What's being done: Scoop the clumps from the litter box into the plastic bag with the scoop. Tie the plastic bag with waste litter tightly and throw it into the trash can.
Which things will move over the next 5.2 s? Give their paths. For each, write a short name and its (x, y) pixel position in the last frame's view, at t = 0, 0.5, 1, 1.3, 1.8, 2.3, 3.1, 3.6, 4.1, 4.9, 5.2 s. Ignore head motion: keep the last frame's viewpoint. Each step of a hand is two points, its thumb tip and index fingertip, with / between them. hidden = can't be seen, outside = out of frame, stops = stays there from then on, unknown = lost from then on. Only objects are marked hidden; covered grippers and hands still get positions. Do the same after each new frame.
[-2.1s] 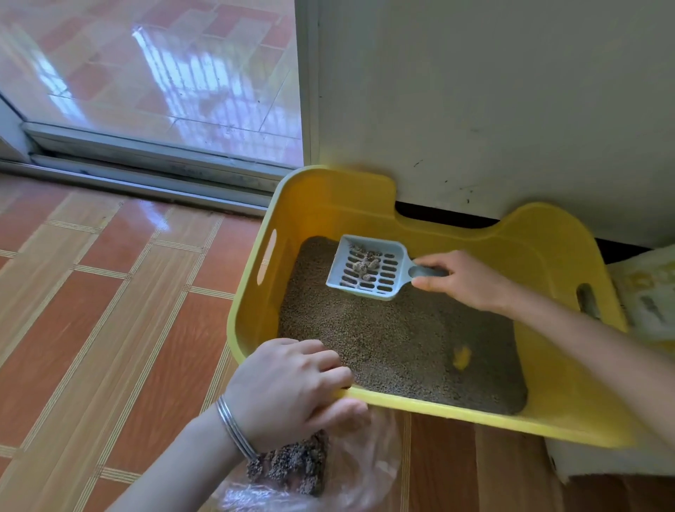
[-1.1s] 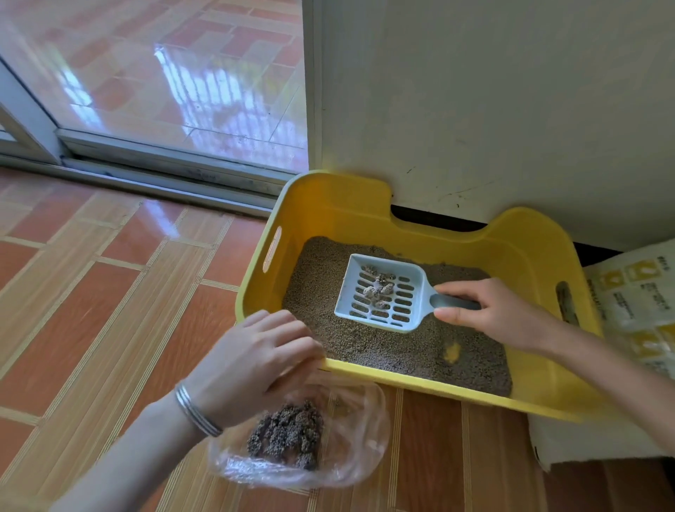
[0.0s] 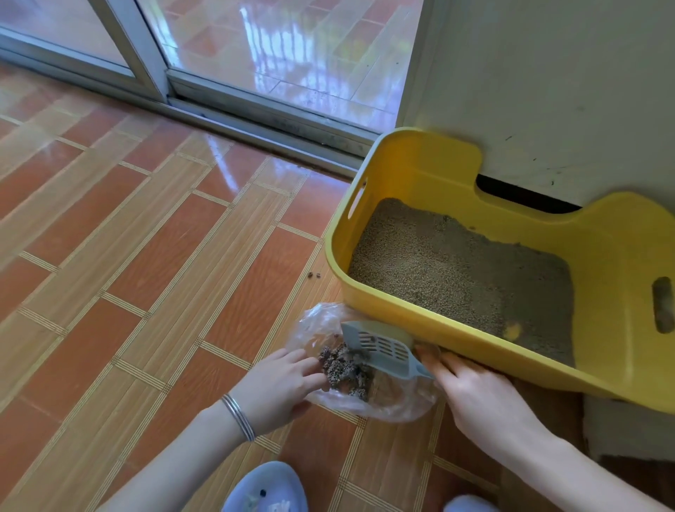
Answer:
light blue slotted litter scoop: (386, 350) (388, 349) (538, 255) (555, 319) (566, 299) (564, 338) (569, 345) stops
clear plastic bag of litter clumps: (356, 369) (359, 371) (383, 377) (383, 377) (383, 377) (383, 377) (383, 377) (357, 364) (359, 365) (406, 350) (432, 357)
left hand: (298, 440)/(315, 412) (289, 434)/(308, 414) (378, 303)/(384, 304) (449, 326)/(448, 325) (453, 332)/(449, 327) (452, 331)/(448, 327) (435, 332)/(444, 327) (301, 357)/(303, 328) (313, 329)/(306, 333) (318, 281)/(321, 272) (385, 301)/(385, 297)
right hand: (455, 385)/(415, 336) (470, 420)/(435, 365) (576, 311)/(574, 264) (603, 328)/(578, 307) (603, 344)/(585, 309) (591, 361)/(574, 345) (522, 349)/(504, 338) (417, 407)/(405, 382) (411, 385)/(411, 382) (492, 355)/(502, 362) (467, 317)/(473, 328)

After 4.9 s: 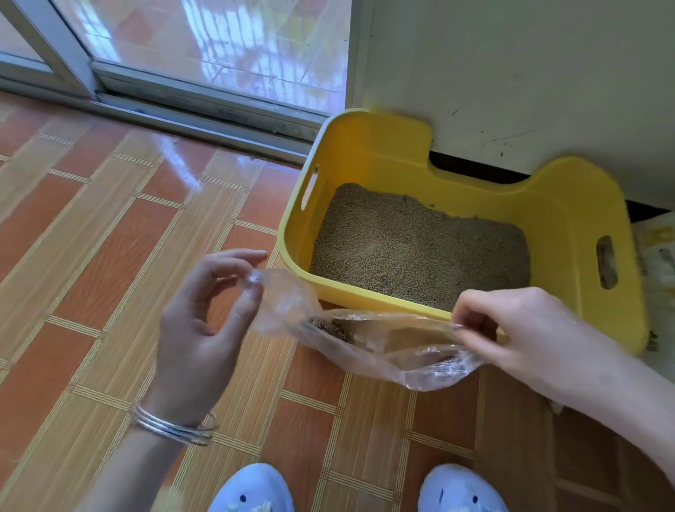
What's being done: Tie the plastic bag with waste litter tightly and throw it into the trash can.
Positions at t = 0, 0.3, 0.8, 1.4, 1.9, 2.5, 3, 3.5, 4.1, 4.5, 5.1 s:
clear plastic bag of litter clumps: (364, 340) (389, 345) (381, 340) (376, 333) (368, 335) (367, 341) (366, 348) (371, 347) (360, 363) (363, 363) (355, 359)
left hand: (261, 283)/(263, 273) (333, 295)/(335, 290) (309, 281)/(310, 286) (355, 301)/(323, 301) (382, 329)/(354, 308) (360, 318)/(355, 312) (363, 319)/(361, 325) (372, 325)/(370, 326) (355, 328)/(363, 322) (368, 348)/(375, 332) (338, 343)/(329, 346)
right hand: (449, 334)/(458, 339) (418, 301)/(426, 310) (458, 326)/(465, 305) (393, 304)/(396, 287) (372, 338)/(374, 326) (376, 329)/(382, 327) (375, 332)/(381, 332) (388, 304)/(393, 327) (395, 341)/(402, 342) (379, 330)/(410, 335) (387, 351)/(404, 347)

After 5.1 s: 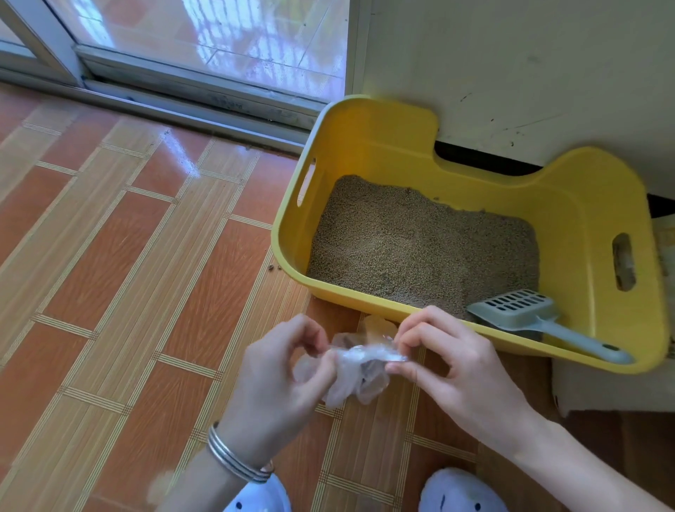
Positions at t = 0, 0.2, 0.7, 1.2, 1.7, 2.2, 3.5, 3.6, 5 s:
clear plastic bag of litter clumps: (353, 368) (346, 368) (344, 366) (351, 361) (333, 353) hidden hidden hidden hidden
left hand: (335, 354)/(326, 357) (287, 364)/(280, 364) (275, 353)/(268, 352) (353, 343)/(342, 339) (267, 325)/(259, 300) outside unknown
right hand: (388, 362)/(406, 357) (411, 385)/(426, 384) (427, 385)/(436, 386) (354, 357)/(363, 351) (328, 345)/(337, 340) unknown

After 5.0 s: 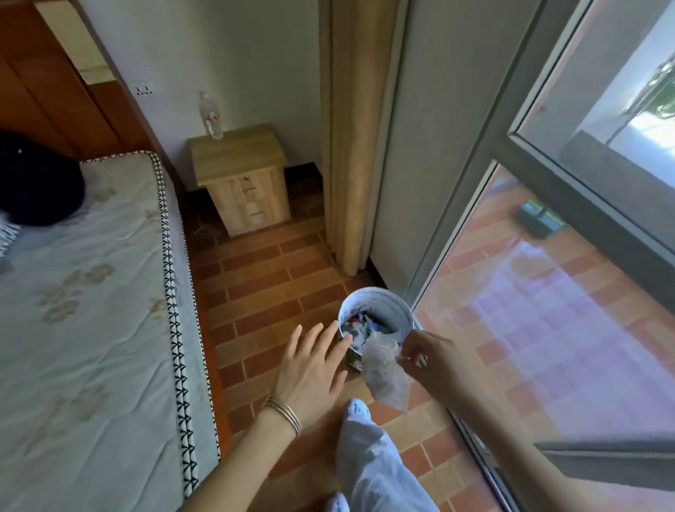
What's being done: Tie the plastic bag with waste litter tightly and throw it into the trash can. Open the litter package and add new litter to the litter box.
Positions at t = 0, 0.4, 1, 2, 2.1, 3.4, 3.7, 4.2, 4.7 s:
clear plastic bag of litter clumps: (385, 369) (384, 301) (362, 274) (394, 274) hidden hidden hidden hidden hidden
left hand: (342, 379)/(345, 344) (351, 289)/(355, 264) (340, 259)/(347, 240) (394, 274)/(418, 257) (405, 293)/(431, 277) outside outside outside unknown
right hand: (401, 358)/(408, 357) (395, 291)/(397, 287) (381, 267)/(379, 262) (427, 302)/(449, 281) (437, 327)/(462, 307) outside outside unknown

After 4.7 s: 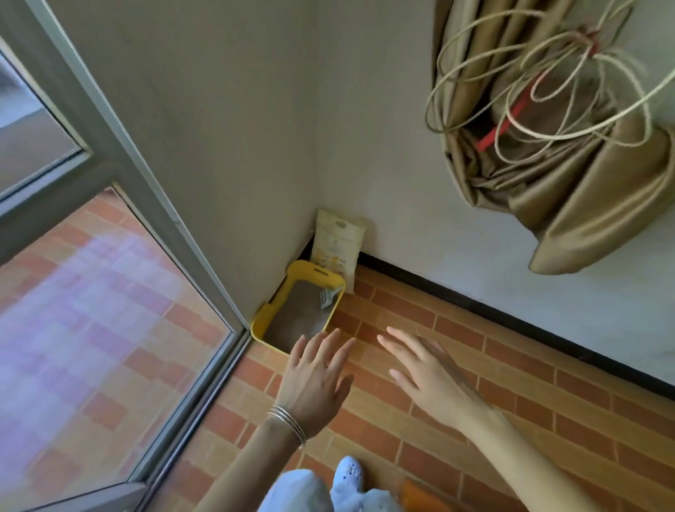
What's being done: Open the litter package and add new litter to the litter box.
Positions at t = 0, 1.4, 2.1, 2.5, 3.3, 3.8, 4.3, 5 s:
white and yellow litter package: (337, 246) (337, 246) (337, 246) (335, 242) (367, 246) (330, 251) (295, 272) (319, 303)
left hand: (352, 381)/(353, 341) (344, 247)/(335, 233) (355, 263)/(348, 252) (354, 255)/(347, 245) (367, 248)/(351, 244) (348, 256)/(330, 256) (320, 284)/(312, 284) (337, 305)/(334, 310)
right hand: (391, 367)/(378, 333) (358, 225)/(349, 217) (365, 245)/(360, 234) (358, 236)/(353, 225) (353, 227)/(351, 223) (334, 238)/(332, 233) (301, 258)/(299, 254) (364, 337)/(349, 319)

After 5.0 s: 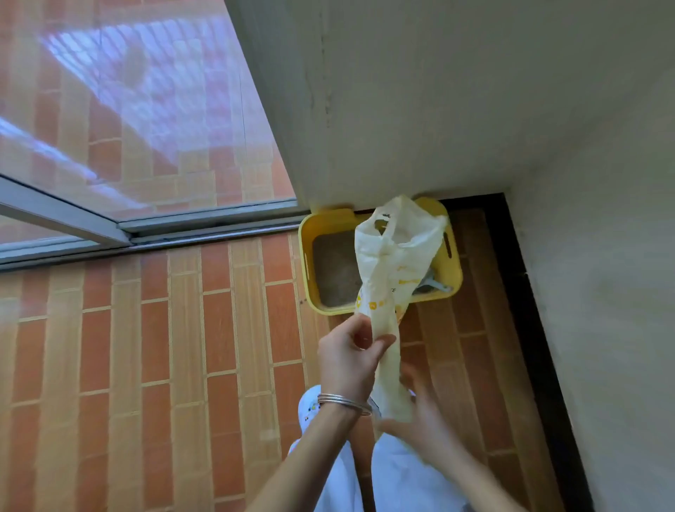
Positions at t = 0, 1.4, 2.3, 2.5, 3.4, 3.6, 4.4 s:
white and yellow litter package: (390, 285) (381, 272) (363, 288) (348, 279) (355, 296) (361, 305) (364, 300)
left hand: (390, 338)/(374, 340) (366, 414)/(369, 399) (370, 404)/(363, 389) (363, 394)/(358, 379) (368, 361)/(360, 336) (369, 336)/(363, 315) (359, 338)/(356, 334)
right hand: (370, 425)/(388, 367) (364, 341)/(366, 337) (373, 439)/(377, 410) (364, 406)/(367, 385) (382, 380)/(379, 382) (379, 369)/(378, 370) (376, 379)/(377, 382)

